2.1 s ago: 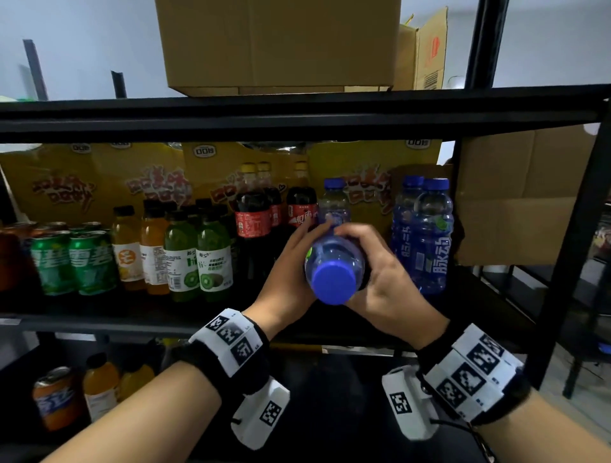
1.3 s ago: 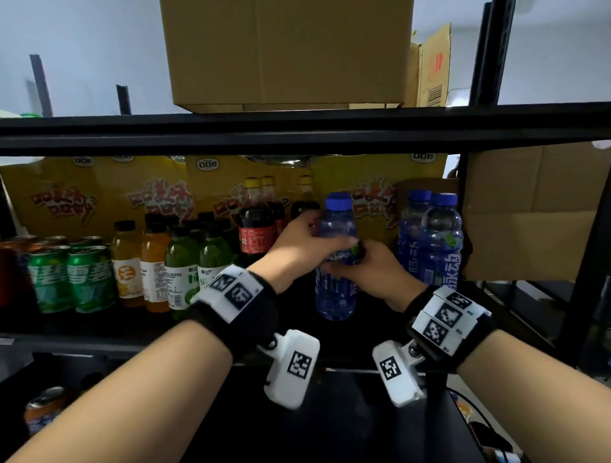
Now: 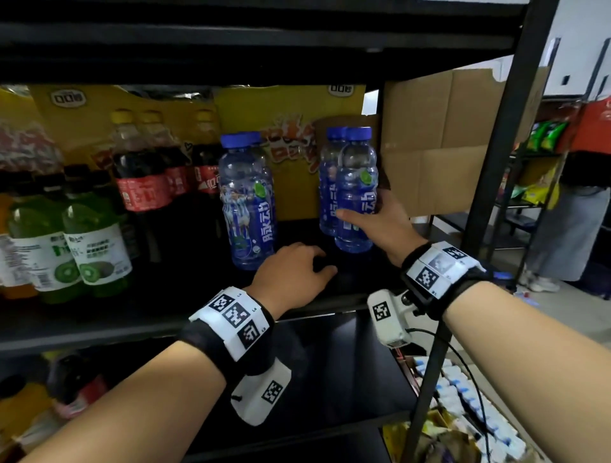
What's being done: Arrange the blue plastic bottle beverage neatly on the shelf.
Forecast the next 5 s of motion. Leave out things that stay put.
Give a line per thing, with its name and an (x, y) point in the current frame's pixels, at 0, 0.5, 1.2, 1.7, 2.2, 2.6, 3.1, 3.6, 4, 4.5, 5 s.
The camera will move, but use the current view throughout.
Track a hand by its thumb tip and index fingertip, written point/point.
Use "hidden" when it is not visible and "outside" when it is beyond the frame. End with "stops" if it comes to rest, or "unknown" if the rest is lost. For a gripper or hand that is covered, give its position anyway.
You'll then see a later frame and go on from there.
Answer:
blue plastic drink bottle: (356, 191) (342, 204) (316, 193) (312, 197) (314, 200) (308, 197) (311, 207) (321, 233) (314, 209) (309, 220) (310, 187)
left hand: (337, 266)/(326, 249) (353, 265)/(335, 226) (338, 247)/(311, 200) (330, 232)/(311, 208) (332, 239)/(317, 208) (324, 234)/(317, 205) (320, 212)/(324, 212) (308, 183)/(345, 232) (336, 241)/(329, 218) (325, 231)/(291, 168) (330, 244)/(312, 215)
right hand: (335, 212)/(361, 194) (331, 234)/(337, 213) (308, 197)/(313, 189) (306, 189)/(311, 179) (302, 187)/(311, 173) (302, 188)/(322, 171) (303, 186)/(324, 181) (321, 187)/(306, 227) (331, 160)/(321, 186) (298, 256)/(309, 189) (301, 192)/(334, 148)

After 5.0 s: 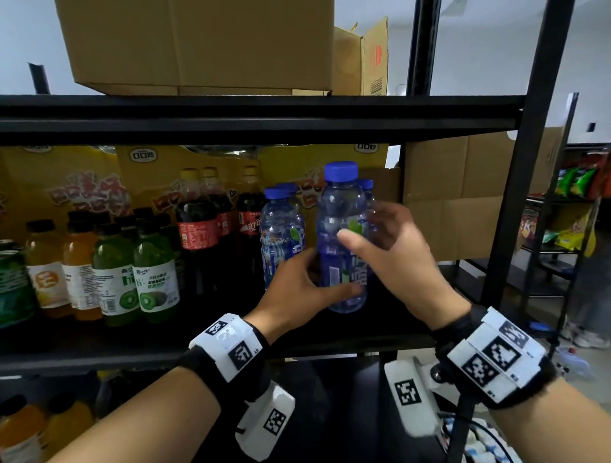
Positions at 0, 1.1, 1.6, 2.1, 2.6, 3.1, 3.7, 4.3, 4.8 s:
blue plastic drink bottle: (282, 240) (281, 244) (280, 245) (281, 243) (276, 245) (203, 225) stops
blue plastic drink bottle: (343, 238) (322, 238) (309, 221) stops
blue plastic drink bottle: (368, 199) (368, 199) (368, 199) (352, 223) (328, 244) (39, 264) outside outside outside
left hand: (357, 286)/(342, 259) (292, 268)/(274, 256) (294, 272)/(272, 256) (295, 244)/(262, 217) (287, 247)/(260, 219) (290, 286)/(295, 260) (282, 285)/(284, 252) (280, 278)/(279, 242) (282, 289)/(275, 249)
right hand: (335, 242)/(363, 204) (315, 260)/(334, 236) (331, 233)/(344, 230) (344, 226)/(352, 216) (342, 241)/(362, 226) (276, 237)/(303, 219) (259, 252)/(278, 230) (266, 237)/(281, 220) (249, 245)/(269, 228)

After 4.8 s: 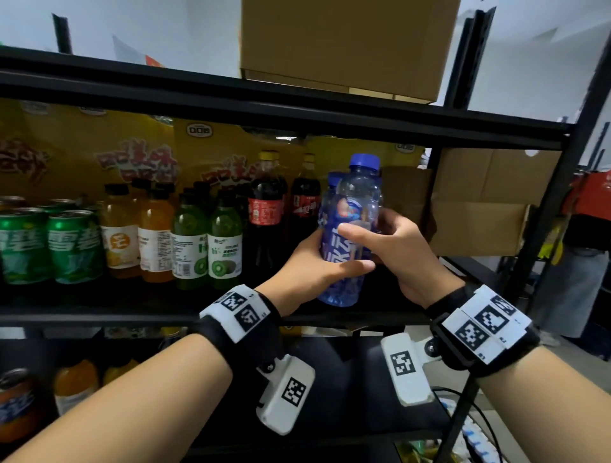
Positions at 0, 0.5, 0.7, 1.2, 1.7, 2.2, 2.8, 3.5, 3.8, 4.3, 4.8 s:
blue plastic drink bottle: (328, 205) (328, 205) (328, 205) (328, 205) (328, 205) (328, 205) (328, 205) (328, 205) (328, 205) (333, 218) (336, 226)
blue plastic drink bottle: (351, 230) (342, 238) (347, 235) (343, 238) (346, 229) (345, 237) (325, 213) (300, 237) (300, 247) (330, 223) (387, 236)
left hand: (370, 264)/(356, 231) (347, 275)/(338, 240) (356, 277)/(333, 234) (349, 275)/(330, 238) (354, 271)/(345, 246) (350, 268)/(350, 251) (303, 191)/(335, 231) (302, 281)/(300, 224) (298, 256)/(295, 212) (337, 263)/(329, 229) (336, 257)/(318, 241)
right hand: (343, 225)/(351, 212) (336, 236)/(348, 217) (335, 230)/(345, 215) (330, 235)/(341, 216) (335, 218)/(343, 206) (342, 201)/(337, 209) (336, 208)/(292, 246) (285, 239)/(294, 211) (284, 272)/(295, 220) (319, 248)/(331, 214) (373, 234)/(386, 229)

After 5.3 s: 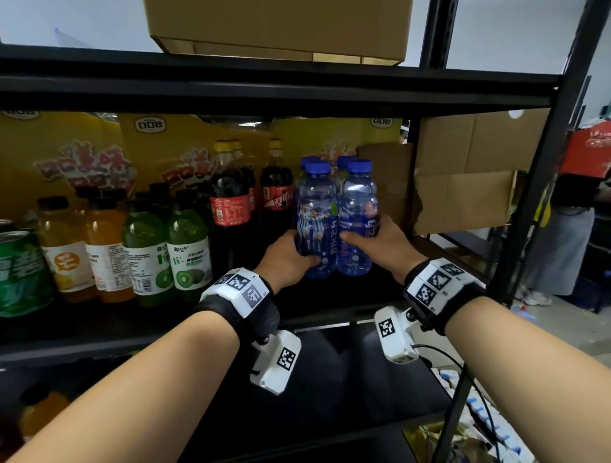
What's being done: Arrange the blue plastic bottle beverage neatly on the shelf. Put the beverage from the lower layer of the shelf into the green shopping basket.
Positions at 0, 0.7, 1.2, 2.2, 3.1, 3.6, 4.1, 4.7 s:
yellow juice bottle with black cap: outside outside outside (82, 405) hidden hidden hidden outside
cola bottle with yellow cap: hidden hidden (144, 412) (160, 376) outside hidden outside outside
left hand: (320, 259)/(306, 238) (248, 311)/(234, 288) outside (132, 403)/(85, 386) outside unknown
right hand: (341, 233)/(358, 221) (299, 311)/(309, 282) (182, 443)/(186, 398) (129, 411)/(148, 376) outside unknown

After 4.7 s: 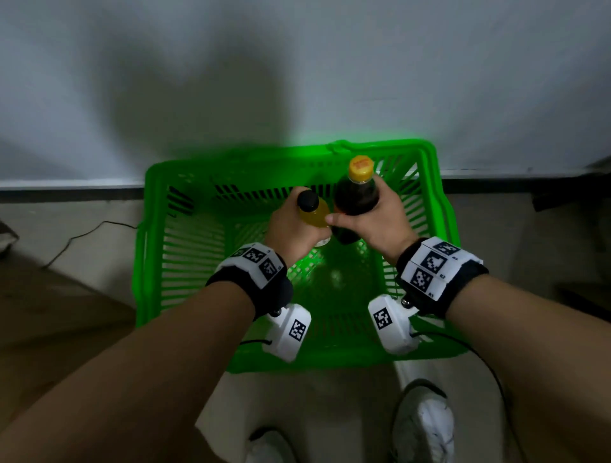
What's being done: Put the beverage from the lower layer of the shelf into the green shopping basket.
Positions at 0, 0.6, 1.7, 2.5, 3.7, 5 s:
left hand: (329, 232)/(314, 205) (337, 231)/(318, 224) unknown

